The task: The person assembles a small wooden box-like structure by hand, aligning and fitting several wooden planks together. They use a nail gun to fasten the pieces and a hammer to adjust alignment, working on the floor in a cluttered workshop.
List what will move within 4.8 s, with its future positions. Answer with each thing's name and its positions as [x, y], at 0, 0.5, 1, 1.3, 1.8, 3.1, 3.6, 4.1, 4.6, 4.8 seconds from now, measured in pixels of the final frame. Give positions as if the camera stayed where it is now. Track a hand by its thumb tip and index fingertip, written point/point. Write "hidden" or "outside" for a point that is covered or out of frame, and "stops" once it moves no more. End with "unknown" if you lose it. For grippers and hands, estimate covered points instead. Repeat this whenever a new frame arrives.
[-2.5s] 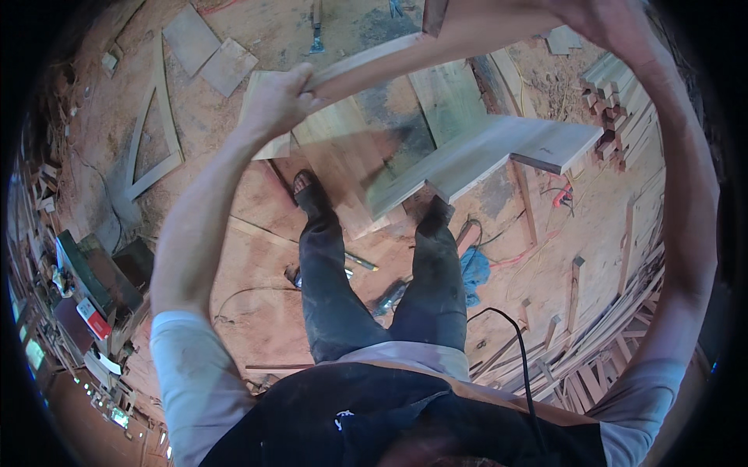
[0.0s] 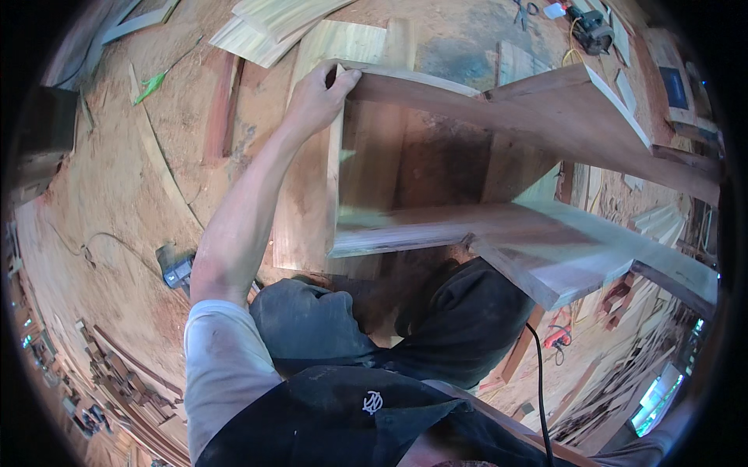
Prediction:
notched wooden side panel: [543, 114] [542, 119] [551, 123] [548, 119] [548, 110] [521, 100] [480, 78] [468, 67] stops
left hand: [355, 72]/[342, 71] [333, 67]/[328, 69] [330, 66]/[327, 72] [334, 65]/[331, 73] [309, 72]/[314, 68] [342, 103]/[346, 90] [347, 116]/[345, 99] stops

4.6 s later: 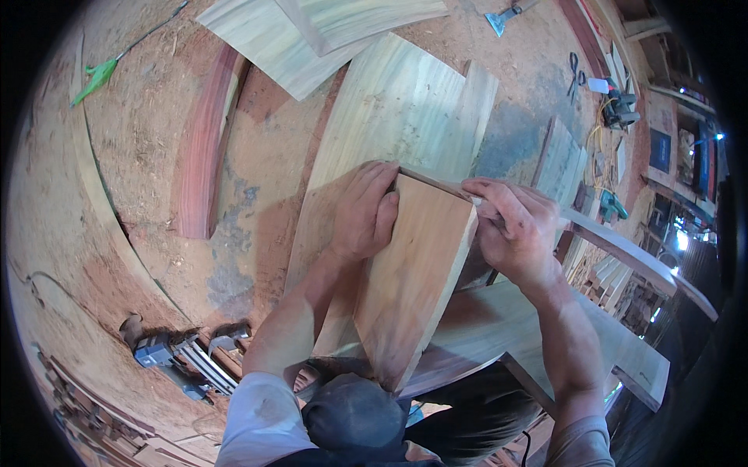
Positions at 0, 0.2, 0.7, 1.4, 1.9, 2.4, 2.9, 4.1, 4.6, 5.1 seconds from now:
notched wooden side panel: [579, 224] [580, 227] [579, 220] [580, 223] [570, 216] [557, 226] [561, 225] [553, 207] [555, 207] [549, 209]
left hand: [389, 196]/[391, 168] [390, 195]/[391, 167] [389, 196]/[395, 169] [385, 193]/[395, 165] [375, 200]/[385, 168] [365, 173]/[377, 155] [364, 183]/[370, 160] [368, 207]/[386, 169] [364, 207]/[383, 173] [363, 211]/[376, 174]
right hand: [491, 211]/[473, 190] [490, 212]/[472, 190] [488, 214]/[470, 193] [449, 289]/[458, 193] [449, 289]/[456, 196] [428, 268]/[437, 181] [433, 274]/[441, 189] [480, 231]/[452, 202] [472, 235]/[454, 203] [463, 238]/[451, 206]

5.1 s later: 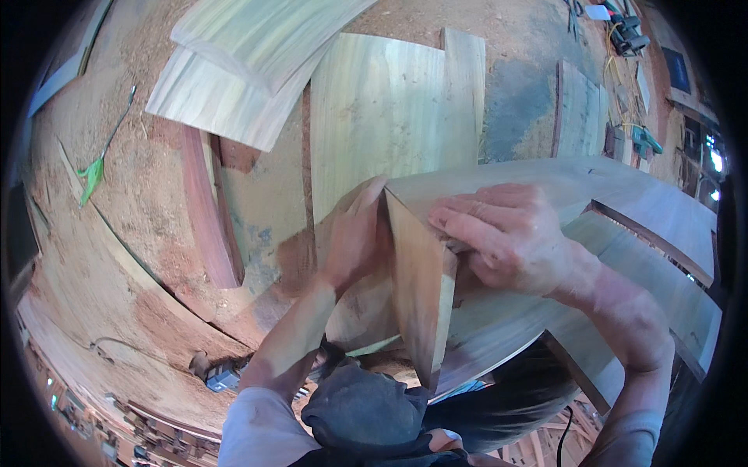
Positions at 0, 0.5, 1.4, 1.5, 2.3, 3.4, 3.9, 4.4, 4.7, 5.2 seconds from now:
notched wooden side panel: [567, 187] [566, 188] [573, 190] [574, 188] [576, 186] [566, 184] [579, 189] [588, 191] [585, 192] [607, 202]
left hand: [378, 217]/[381, 178] [375, 220]/[379, 179] [371, 213]/[376, 181] [372, 214]/[377, 179] [378, 223]/[385, 182] [369, 217]/[376, 183] [409, 229]/[402, 190] [427, 235]/[416, 202] [430, 232]/[417, 201] [410, 222]/[403, 191]
right hand: [469, 245]/[445, 220] [454, 241]/[450, 224] [460, 215]/[442, 196] [468, 216]/[448, 196] [494, 229]/[480, 206] [481, 233]/[487, 221] [470, 224]/[478, 213] unknown

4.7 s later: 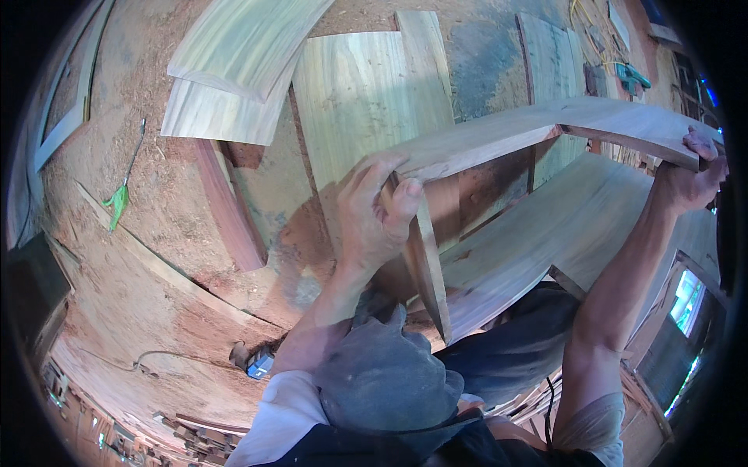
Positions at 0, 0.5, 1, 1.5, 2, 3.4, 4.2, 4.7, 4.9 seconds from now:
notched wooden side panel: [543, 120] [561, 122] [547, 117] [522, 116] [524, 113] [526, 121] [515, 119] [508, 107] [503, 103]
blue pneumatic nail gun: [261, 362] [261, 362] [261, 362] [261, 362] [261, 362] [261, 362] [263, 363] [290, 233] [303, 229]
left hand: [411, 183]/[398, 161] [392, 178]/[386, 156] [404, 186]/[392, 160] [375, 185]/[366, 159] [376, 187]/[376, 159] [318, 390]/[314, 394] [278, 382]/[272, 377] [309, 247]/[312, 229] [329, 247]/[331, 244]

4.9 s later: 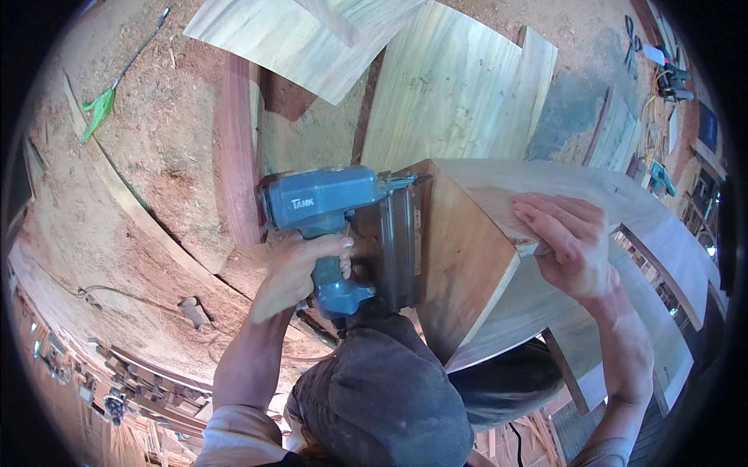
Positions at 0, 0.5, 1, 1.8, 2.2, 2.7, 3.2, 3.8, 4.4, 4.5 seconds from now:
blue pneumatic nail gun: [339, 224] [341, 217] [340, 214] [338, 209] [333, 214] [326, 212] [328, 203] [328, 206] [334, 214] [336, 220]
left hand: [346, 242]/[347, 236] [345, 233]/[345, 226] [345, 230]/[350, 213] [345, 226]/[348, 213] [345, 223]/[344, 218] [414, 271]/[396, 229] [324, 224]/[294, 208] [337, 227]/[330, 209] [334, 235]/[337, 220] [336, 247]/[341, 228]
right hand: [540, 244]/[522, 210] [540, 245]/[523, 210] [540, 241]/[524, 211] [539, 238]/[527, 208] [541, 232]/[525, 204] [529, 228]/[521, 199] [502, 284]/[522, 205] [496, 282]/[533, 211] stops

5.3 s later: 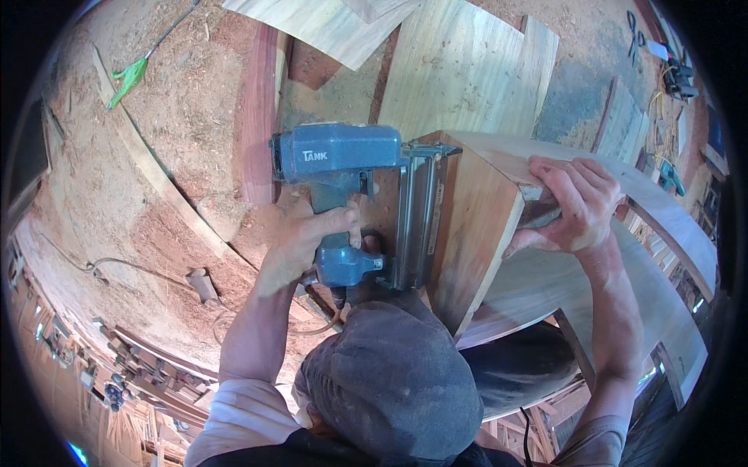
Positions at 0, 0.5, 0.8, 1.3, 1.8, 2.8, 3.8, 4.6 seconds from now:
blue pneumatic nail gun: [351, 183] [351, 189] [350, 186] [336, 193] [309, 202] [403, 165] [341, 177] [339, 189]
left hand: [357, 212]/[365, 196] [358, 216]/[369, 213] [359, 212]/[364, 211] [336, 206]/[342, 217] [329, 228]/[330, 203] [317, 258]/[242, 253] [353, 238]/[323, 181] [494, 252]/[480, 151]
right hand: [504, 242]/[544, 176] [504, 240]/[543, 176] [503, 241]/[543, 176] [499, 254]/[532, 167] [499, 263]/[524, 164] [521, 137]/[445, 123] [500, 224]/[564, 166] [486, 201]/[533, 165]

